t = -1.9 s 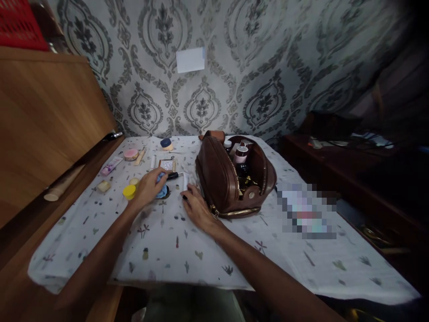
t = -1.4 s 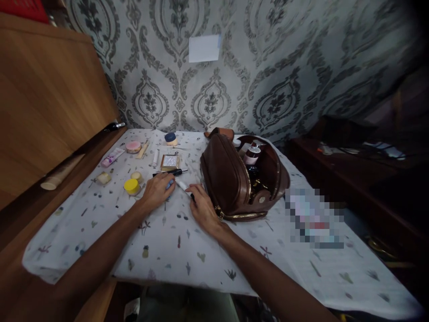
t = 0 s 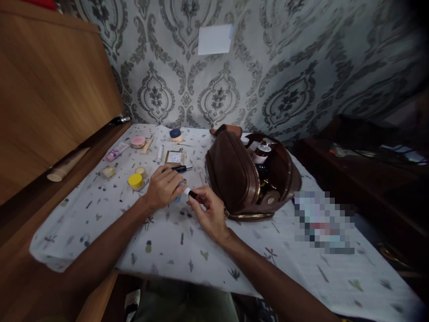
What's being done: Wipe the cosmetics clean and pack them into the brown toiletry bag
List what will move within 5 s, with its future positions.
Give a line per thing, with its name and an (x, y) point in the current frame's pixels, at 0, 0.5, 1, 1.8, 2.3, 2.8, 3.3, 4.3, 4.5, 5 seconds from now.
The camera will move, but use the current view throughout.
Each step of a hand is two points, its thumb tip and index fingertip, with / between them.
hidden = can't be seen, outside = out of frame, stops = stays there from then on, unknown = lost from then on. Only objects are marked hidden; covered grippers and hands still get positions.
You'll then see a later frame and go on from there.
white cosmetic tube with black cap: (188, 191) (187, 190) (184, 188) (178, 186) (179, 185) (180, 183) (180, 184) (179, 187) (179, 186) (184, 185)
light blue cloth: (181, 186) (177, 184) (173, 183) (159, 182) (161, 180) (173, 195) (187, 210) (162, 184) (163, 181) (196, 198)
left hand: (186, 183)/(180, 187) (185, 182)/(179, 186) (176, 173)/(178, 170) (159, 155)/(164, 173) (158, 155)/(164, 168) unknown
right hand: (191, 197)/(190, 195) (189, 194)/(192, 191) (190, 196)/(190, 195) (190, 194)/(193, 191) (190, 195)/(191, 190) (193, 192)/(193, 186) (191, 193)/(195, 178) (192, 189)/(190, 187) (188, 192)/(190, 191) (197, 188)/(196, 192)

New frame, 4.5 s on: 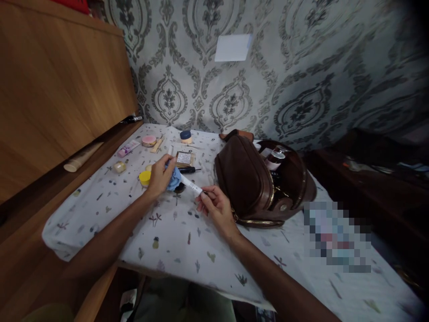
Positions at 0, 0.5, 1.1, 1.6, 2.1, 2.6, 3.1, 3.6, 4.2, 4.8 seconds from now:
white cosmetic tube with black cap: (191, 185) (196, 185) (201, 184) (202, 182) (201, 181) (208, 194) (205, 198) (203, 196) (203, 193) (202, 196)
light blue cloth: (174, 180) (206, 199) (188, 182) (181, 178) (178, 174) (188, 194) (188, 187) (186, 187) (194, 176) (191, 181)
left hand: (175, 157)/(175, 163) (208, 206)/(216, 187) (183, 180)/(192, 176) (187, 183)/(192, 171) (188, 174)/(184, 170) (198, 199)/(195, 195) (198, 186)/(202, 181) (197, 185)/(195, 185) (191, 174)/(192, 162) (197, 187)/(193, 179)
right hand: (200, 192)/(201, 191) (210, 189)/(207, 193) (213, 187)/(212, 191) (215, 186)/(214, 187) (210, 189)/(213, 184) (210, 189)/(204, 187) (201, 193)/(200, 203) (197, 200)/(196, 191) (204, 192)/(199, 192) (202, 192)/(199, 205)

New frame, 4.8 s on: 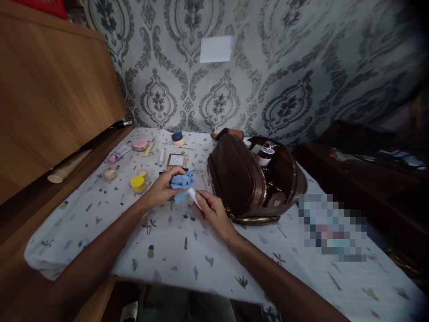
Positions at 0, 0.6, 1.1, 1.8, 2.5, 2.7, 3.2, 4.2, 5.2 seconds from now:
white cosmetic tube with black cap: (195, 199) (196, 197) (195, 195) (194, 191) (189, 189) (188, 189) (192, 190) (187, 192) (188, 192)
light blue cloth: (182, 183) (181, 183) (176, 177) (174, 175) (172, 172) (170, 171) (177, 180) (170, 179) (171, 179)
left hand: (189, 189)/(185, 182) (189, 182)/(184, 178) (185, 177)/(180, 173) (182, 173)/(176, 169) (179, 170)/(174, 164) (177, 168)/(172, 162) (185, 180)/(188, 170) (183, 179)/(180, 171) (183, 175)/(180, 173)
right hand: (194, 194)/(193, 207) (190, 199)/(191, 199) (191, 201)/(195, 193) (192, 195)/(197, 197) (191, 195)/(194, 199) (194, 192)/(192, 201) (195, 191)/(193, 202) (188, 198)/(189, 201) (189, 198)/(184, 203)

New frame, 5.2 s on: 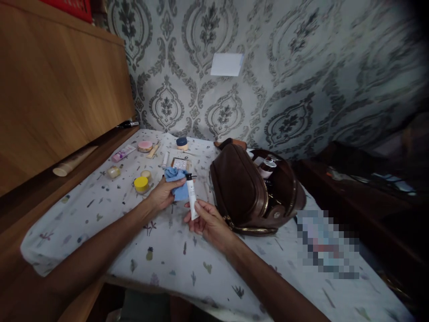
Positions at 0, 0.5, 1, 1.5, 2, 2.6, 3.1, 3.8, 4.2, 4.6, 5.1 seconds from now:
white cosmetic tube with black cap: (192, 197) (193, 195) (193, 195) (184, 204) (186, 210) (186, 208) (187, 212) (182, 213) (181, 215) (186, 212) (192, 200)
light blue cloth: (177, 182) (180, 187) (179, 185) (182, 187) (185, 189) (189, 200) (187, 192) (194, 205) (192, 204) (187, 207) (191, 191)
right hand: (194, 202)/(187, 207) (190, 208)/(191, 205) (193, 205)/(193, 207) (198, 200)/(197, 199) (203, 197)/(198, 193) (205, 196)/(201, 199) (203, 197)/(203, 204) (200, 198)/(200, 201) (201, 200)/(199, 201) (204, 197)/(202, 192) (189, 208)/(190, 197)

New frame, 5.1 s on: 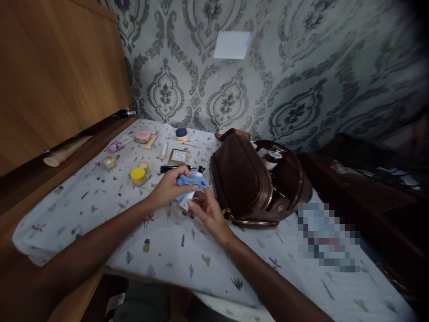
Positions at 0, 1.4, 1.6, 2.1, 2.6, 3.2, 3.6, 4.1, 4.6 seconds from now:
white cosmetic tube with black cap: (191, 192) (193, 192) (191, 193) (190, 191) (192, 197) (178, 216) (197, 196) (200, 191) (202, 195)
light blue cloth: (190, 182) (177, 175) (177, 178) (177, 177) (181, 181) (188, 200) (175, 205) (180, 200) (175, 188)
left hand: (199, 188)/(187, 182) (188, 172)/(185, 169) (188, 173)/(188, 172) (187, 172)/(183, 171) (191, 181)/(195, 177) (197, 207)/(194, 210) (181, 217)/(187, 212) (185, 212)/(188, 203) (187, 193)/(189, 188)
right hand: (187, 200)/(189, 189) (194, 194)/(192, 199) (195, 194)/(187, 202) (190, 199)/(189, 200) (193, 198)/(186, 202) (198, 193)/(196, 196) (213, 185)/(209, 184) (198, 192)/(198, 191) (202, 192)/(198, 194)

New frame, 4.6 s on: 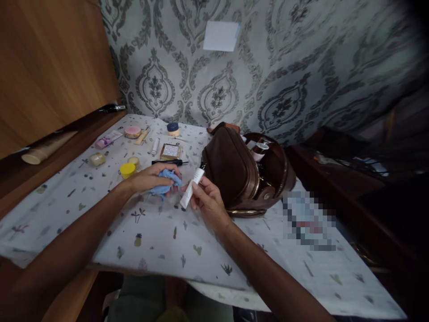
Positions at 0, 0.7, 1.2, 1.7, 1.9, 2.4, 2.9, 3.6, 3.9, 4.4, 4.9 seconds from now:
white cosmetic tube with black cap: (192, 187) (183, 188) (181, 195) (178, 191) (180, 191) (181, 196) (179, 202) (196, 187) (224, 204) (339, 172) (307, 165)
light blue cloth: (166, 182) (168, 177) (165, 177) (164, 174) (165, 173) (166, 177) (175, 182) (173, 187) (190, 195) (250, 194) (245, 197)
left hand: (177, 186)/(180, 181) (184, 179)/(182, 174) (179, 177)/(180, 172) (178, 172)/(179, 166) (180, 171)/(176, 167) (182, 171)/(180, 172) (189, 174)/(192, 174) (184, 198)/(185, 193) (204, 209)/(199, 202) (240, 185)/(268, 181) (230, 190)/(271, 183)
right hand: (191, 183)/(188, 186) (177, 196)/(181, 191) (179, 197)/(173, 202) (176, 198)/(173, 201) (176, 198)/(171, 198) (181, 193)/(172, 197) (181, 190)/(180, 194) (210, 183)/(207, 176) (251, 201)/(241, 189) (393, 172)/(386, 161) (328, 156)/(312, 148)

